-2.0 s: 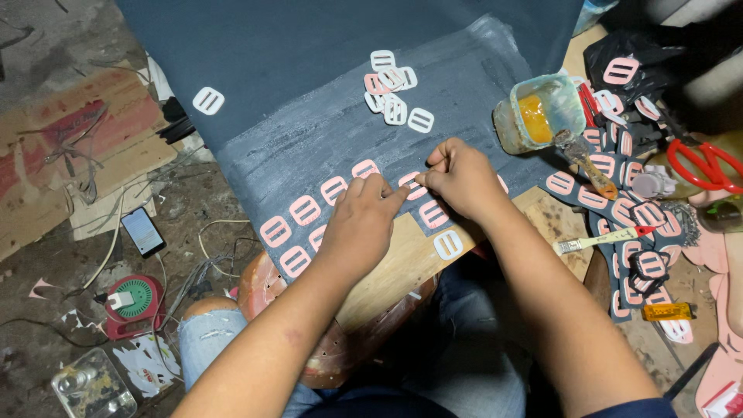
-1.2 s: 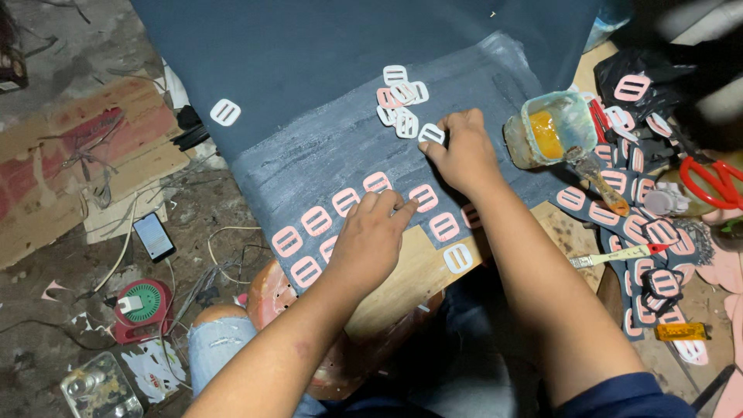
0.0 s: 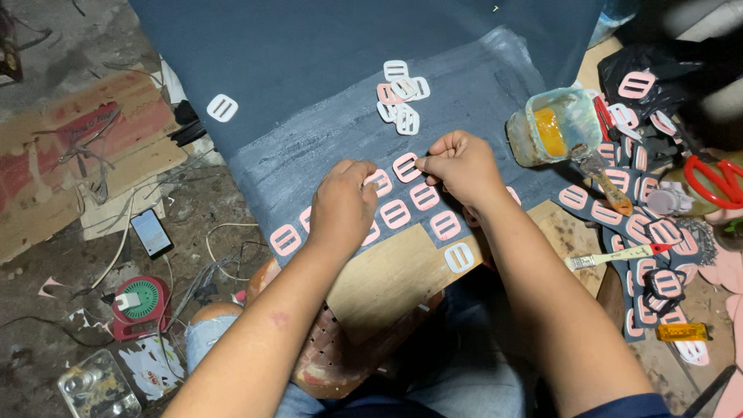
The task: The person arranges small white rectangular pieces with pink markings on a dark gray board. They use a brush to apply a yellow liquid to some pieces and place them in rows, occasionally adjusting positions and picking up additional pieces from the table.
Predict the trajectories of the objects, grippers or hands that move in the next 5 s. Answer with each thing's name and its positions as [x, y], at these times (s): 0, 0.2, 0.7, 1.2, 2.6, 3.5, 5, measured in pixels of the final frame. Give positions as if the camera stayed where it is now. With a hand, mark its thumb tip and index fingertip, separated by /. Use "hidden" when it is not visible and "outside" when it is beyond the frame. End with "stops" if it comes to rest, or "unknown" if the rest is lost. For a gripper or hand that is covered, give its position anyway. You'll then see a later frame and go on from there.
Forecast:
pink and white slotted buckle piece: [406, 167] [407, 167] [406, 167] [405, 167] [392, 181] stops
pink and white slotted buckle piece: hidden hidden hidden hidden [419, 127] [399, 146] [444, 284]
white slotted buckle piece: [222, 108] [222, 108] [222, 108] [222, 108] [222, 108] [205, 118] hidden
clump of white and pink buckle pieces: [401, 98] [401, 98] [401, 98] [401, 98] [433, 96] [411, 120] [384, 103]
large dark gray sheet: [374, 108] [374, 108] [374, 108] [374, 108] [371, 89] [350, 96] [350, 96]
left hand: [370, 187]/[372, 169] [372, 187]/[372, 170] [373, 187]/[375, 170] [374, 199]/[402, 169] [284, 223]/[280, 215] [227, 144]/[197, 114] [425, 290]/[431, 280]
right hand: [419, 162]/[432, 154] [420, 162]/[433, 154] [418, 163]/[432, 156] [418, 161]/[430, 156] [422, 127]/[435, 132] [405, 147]/[410, 146] [443, 283]/[438, 271]

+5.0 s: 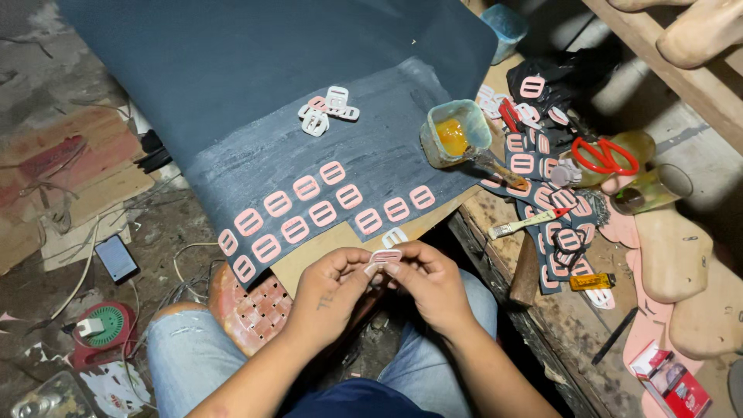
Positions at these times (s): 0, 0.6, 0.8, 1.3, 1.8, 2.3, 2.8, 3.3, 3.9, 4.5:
pink and white slotted buckle piece: [385, 257] [388, 187] [381, 189] [377, 188] stops
plastic tub of yellow glue: [455, 134] [455, 134] [455, 134] [455, 134] [455, 134] [455, 134] [455, 134] [455, 134] [455, 134] [463, 119]
left hand: [373, 268]/[379, 260] [348, 202]/[356, 197] [343, 203]/[354, 199] [341, 203]/[345, 187] [342, 200]/[351, 186] [363, 213]/[374, 194] [354, 216]/[370, 190] [379, 256]/[385, 248] [376, 259]/[381, 254] [369, 254]/[370, 251]
right hand: [391, 264]/[387, 254] [400, 189]/[402, 190] [391, 190]/[394, 192] [388, 191]/[392, 192] [388, 190]/[391, 193] [386, 190]/[395, 190] [395, 254]/[406, 241] [398, 265]/[397, 248] [429, 230]/[452, 207] [465, 128]/[525, 86]

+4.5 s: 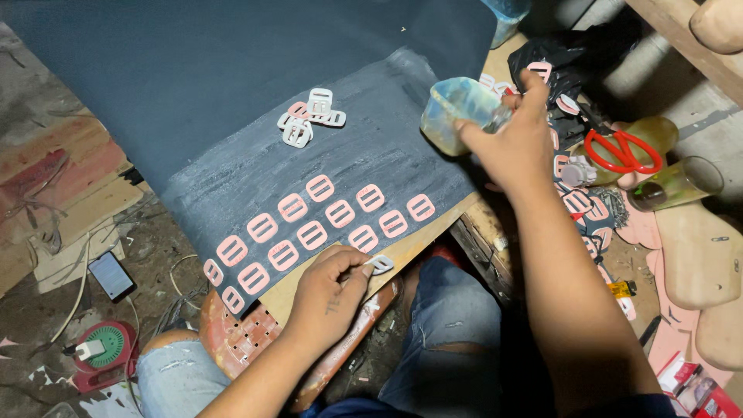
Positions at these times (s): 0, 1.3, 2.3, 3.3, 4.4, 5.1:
pink and white slotted buckle piece: [378, 265] [372, 244] [445, 194] [442, 196] [437, 191] [440, 189]
plastic tub of yellow glue: [462, 116] [525, 107] stops
wooden shoe last: [720, 331] [720, 331] [720, 331] [720, 331] [720, 331] outside
left hand: [367, 271]/[368, 267] [360, 259]/[363, 248] [404, 238]/[413, 220] [407, 238]/[415, 218] [420, 226]/[430, 195] [415, 219]/[422, 189]
right hand: [465, 126]/[530, 74] [516, 118]/[553, 88] [456, 190]/[465, 185] [450, 193]/[463, 189] [442, 191]/[444, 188] [715, 259]/outside

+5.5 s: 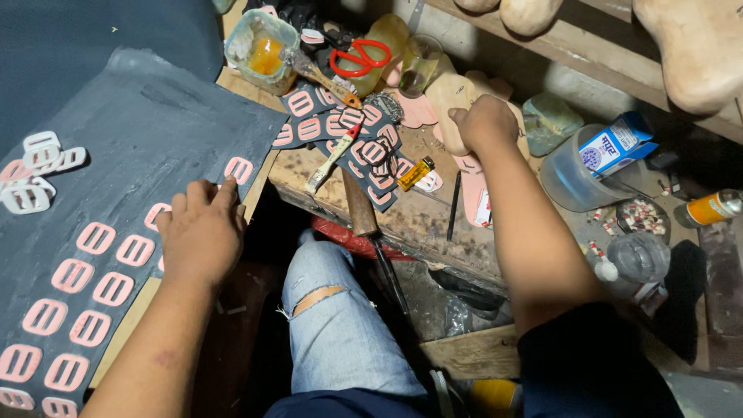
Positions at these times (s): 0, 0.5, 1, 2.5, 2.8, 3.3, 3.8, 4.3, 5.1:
wooden shoe last: [490, 104] [523, 145] [574, 214] [553, 208] [556, 209] [553, 205] [553, 205] [564, 214] [564, 214]
left hand: [240, 211]/[231, 181] [239, 210]/[231, 182] [235, 208]/[228, 179] [237, 209]/[230, 179] [235, 211]/[229, 180] [235, 211]/[229, 180] [238, 209]/[231, 179] [239, 222]/[233, 183] [94, 223]/[68, 195]
right hand: [452, 117]/[477, 119] [551, 163]/[561, 181] [593, 247]/[595, 245] [574, 234]/[580, 237] [592, 229]/[603, 233] [578, 236]/[589, 233] [581, 235]/[596, 236] [446, 175]/[445, 162] [101, 169]/[87, 159]

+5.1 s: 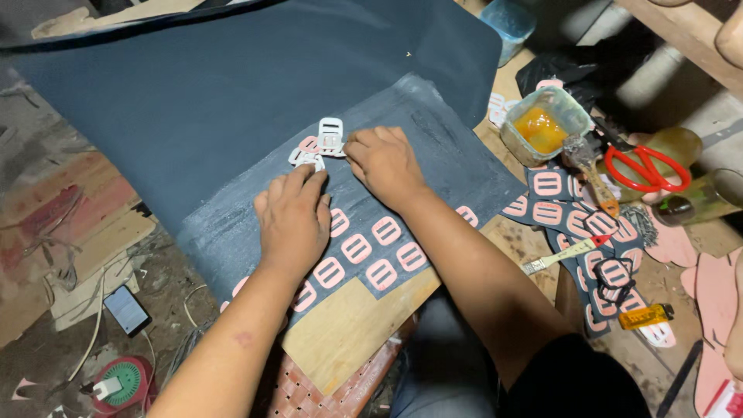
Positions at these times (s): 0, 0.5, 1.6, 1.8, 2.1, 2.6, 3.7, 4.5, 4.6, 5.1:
pink and white slotted buckle piece: hidden [361, 185] [370, 195] [367, 194] [367, 205] stops
pink and white slotted buckle piece: hidden hidden [350, 166] [350, 166] [350, 166] [350, 166] [350, 166] [350, 166] [350, 166] [367, 153]
clump of white and pink buckle pieces: [320, 146] [349, 169] [318, 166] [318, 166] [318, 166] [318, 166] [318, 166] [318, 166] [318, 166] [329, 163]
left hand: [325, 202]/[323, 174] [348, 189]/[351, 178] [345, 219]/[345, 214] [344, 221]/[345, 215] [342, 224]/[344, 217] [342, 224]/[348, 212] [328, 225]/[344, 211] [348, 237]/[348, 211] [352, 237]/[352, 209] [357, 238]/[360, 212]
right hand: [346, 160]/[343, 149] [373, 192]/[369, 182] [385, 194]/[379, 190] [383, 196]/[381, 195] [382, 200]/[381, 201] [382, 203]/[381, 202] [361, 201]/[365, 196] [381, 178]/[377, 171] [378, 173]/[376, 163] [360, 157]/[370, 151]

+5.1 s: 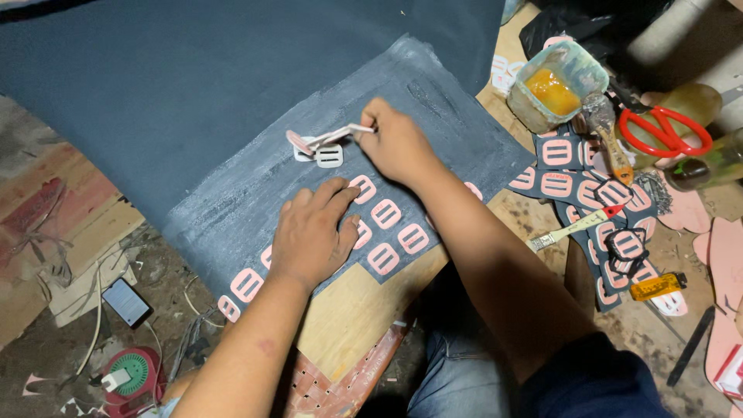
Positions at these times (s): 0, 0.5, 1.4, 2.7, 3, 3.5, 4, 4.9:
pink and white slotted buckle piece: [361, 129] [426, 150] [456, 156] [418, 193] stops
clump of white and pink buckle pieces: [322, 142] [384, 145] [401, 145] stops
right hand: [354, 134]/[364, 126] [429, 152]/[431, 149] [459, 162]/[459, 157] [432, 188]/[435, 182] [433, 187]/[438, 185] [430, 188]/[438, 186] [429, 189]/[437, 186] [425, 163]/[439, 143]

